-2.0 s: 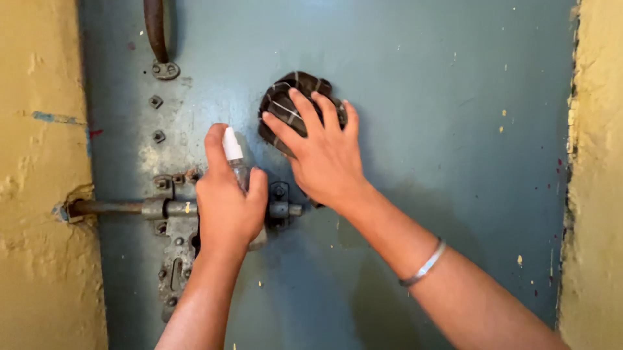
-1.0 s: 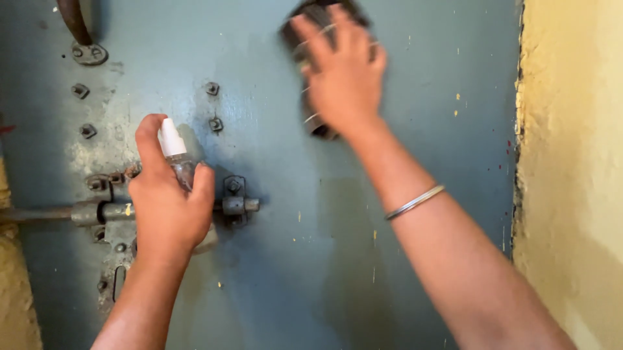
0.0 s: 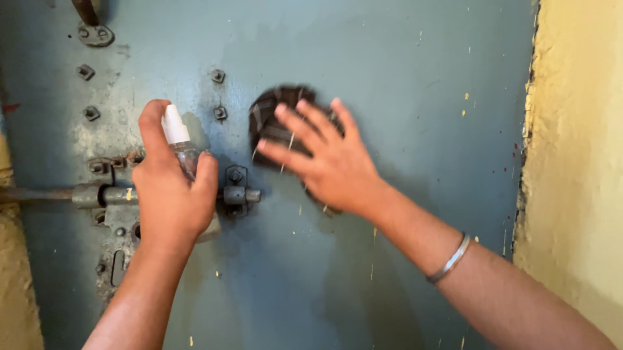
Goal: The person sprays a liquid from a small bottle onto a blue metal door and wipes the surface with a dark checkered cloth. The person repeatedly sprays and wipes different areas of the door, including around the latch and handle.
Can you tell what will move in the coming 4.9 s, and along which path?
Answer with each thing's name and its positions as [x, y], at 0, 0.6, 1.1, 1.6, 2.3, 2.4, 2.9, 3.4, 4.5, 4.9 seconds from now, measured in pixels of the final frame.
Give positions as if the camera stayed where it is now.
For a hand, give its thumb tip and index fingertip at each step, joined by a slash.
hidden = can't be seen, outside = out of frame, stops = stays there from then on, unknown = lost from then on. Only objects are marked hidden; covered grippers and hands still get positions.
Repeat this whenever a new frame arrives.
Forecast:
dark checkered cloth: [292, 133] [314, 97] [300, 140] [306, 64] [279, 159] [282, 150] [355, 57] [280, 131] [282, 141] [393, 117]
right hand: [305, 161]/[264, 143] [285, 134]/[287, 92] [291, 175]/[270, 140] [288, 87]/[277, 40] [281, 202]/[252, 178] [289, 186]/[259, 160] [320, 69]/[337, 22] [293, 169]/[254, 157] [276, 186]/[249, 155] [373, 134]/[376, 97]

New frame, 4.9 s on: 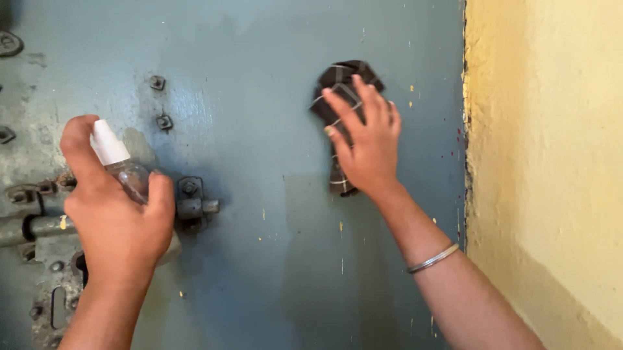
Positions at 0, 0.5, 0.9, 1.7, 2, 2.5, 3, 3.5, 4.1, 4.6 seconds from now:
dark checkered cloth: [347, 112] [330, 133] [198, 137] [339, 96] [363, 143] [230, 154] [345, 125] [366, 162] [286, 211] [393, 176]
right hand: [329, 130]/[327, 94] [299, 139]/[352, 101] [191, 182]/[161, 149] [327, 105]/[326, 71] [341, 139]/[359, 110] [223, 194]/[194, 159] [330, 138]/[330, 102] [344, 159]/[366, 132] [275, 238]/[262, 205] [377, 179]/[391, 148]

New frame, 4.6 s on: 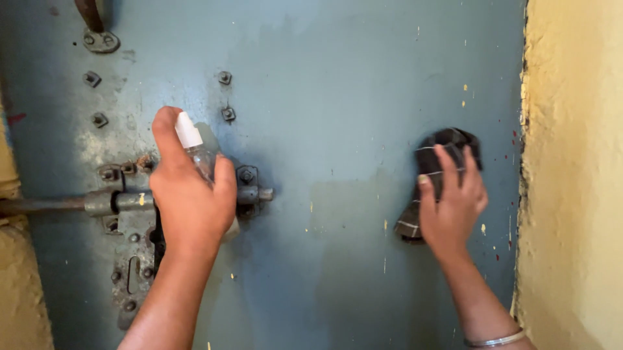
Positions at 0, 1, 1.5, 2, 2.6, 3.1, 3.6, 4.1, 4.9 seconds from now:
dark checkered cloth: [442, 177] [319, 125] [460, 132] [323, 99] [287, 85] [250, 130] [253, 134] [424, 96] [273, 141]
right hand: [424, 180]/[441, 148] [311, 156]/[295, 122] [440, 131]/[461, 100] [298, 133]/[298, 83] [283, 139]/[254, 99] [277, 167]/[232, 155] [286, 174]/[242, 164] [403, 103]/[434, 48] [281, 187]/[251, 156]

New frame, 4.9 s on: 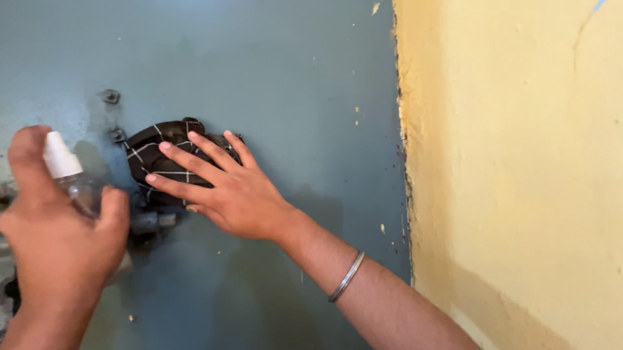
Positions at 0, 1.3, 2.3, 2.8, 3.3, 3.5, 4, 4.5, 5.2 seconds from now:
dark checkered cloth: [178, 161] [162, 130] [160, 123] [248, 51] [156, 75] [160, 85] [161, 124] [151, 124] [168, 106]
right hand: [192, 209]/[152, 178] [152, 183]/[115, 133] [164, 173]/[118, 132] [230, 67]/[221, 13] [140, 127]/[107, 73] [159, 136]/[118, 88] [171, 162]/[126, 132] [149, 140]/[104, 105] [162, 130]/[125, 97]

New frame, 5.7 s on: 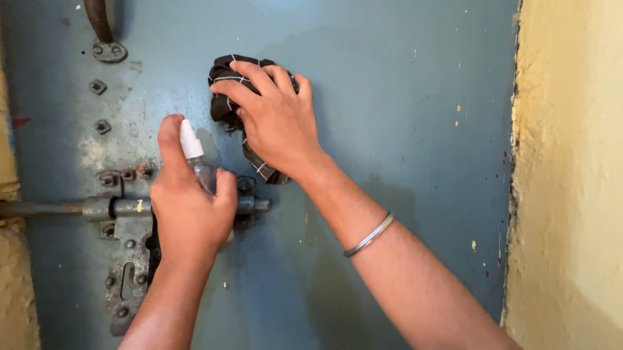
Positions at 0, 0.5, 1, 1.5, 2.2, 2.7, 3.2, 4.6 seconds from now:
small clear spray bottle with white nozzle: [204, 180] [205, 180] [204, 180] [206, 180] [205, 178] [226, 32] outside outside
dark checkered cloth: [250, 103] [275, 112] [278, 90] [348, 69] [294, 132] [286, 158] [278, 184] outside
left hand: [220, 172]/[173, 116] [219, 170]/[175, 114] [219, 169]/[175, 116] [220, 169]/[174, 115] [220, 165]/[175, 112] [247, 19]/outside outside outside
right hand: [246, 111]/[218, 88] [277, 133]/[251, 110] [260, 128]/[252, 83] [326, 91]/[324, 47] [294, 164]/[270, 130] unknown

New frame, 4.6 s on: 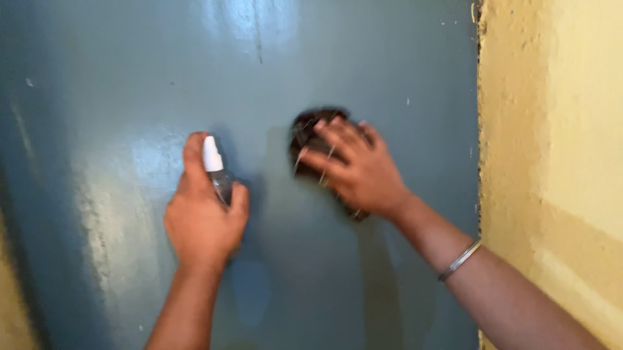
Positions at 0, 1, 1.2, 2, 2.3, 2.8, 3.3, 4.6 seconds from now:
small clear spray bottle with white nozzle: [223, 194] [225, 110] [213, 94] [205, 94] [206, 94] [204, 92] [197, 97] [154, 105]
dark checkered cloth: [330, 154] [348, 62] [348, 61] [321, 145] [296, 195] outside [274, 123] [246, 99]
left hand: [237, 185]/[196, 134] [234, 102]/[204, 47] [221, 87]/[189, 31] [214, 84]/[175, 27] [215, 87]/[175, 25] [213, 84]/[173, 21] [209, 86]/[169, 27] [169, 90]/[123, 35]
right hand: [327, 179]/[306, 156] [325, 94]/[325, 53] [326, 94]/[326, 54] [313, 191]/[296, 157] [308, 219]/[282, 216] [293, 36]/outside [276, 170]/[249, 141] [251, 146]/[219, 114]

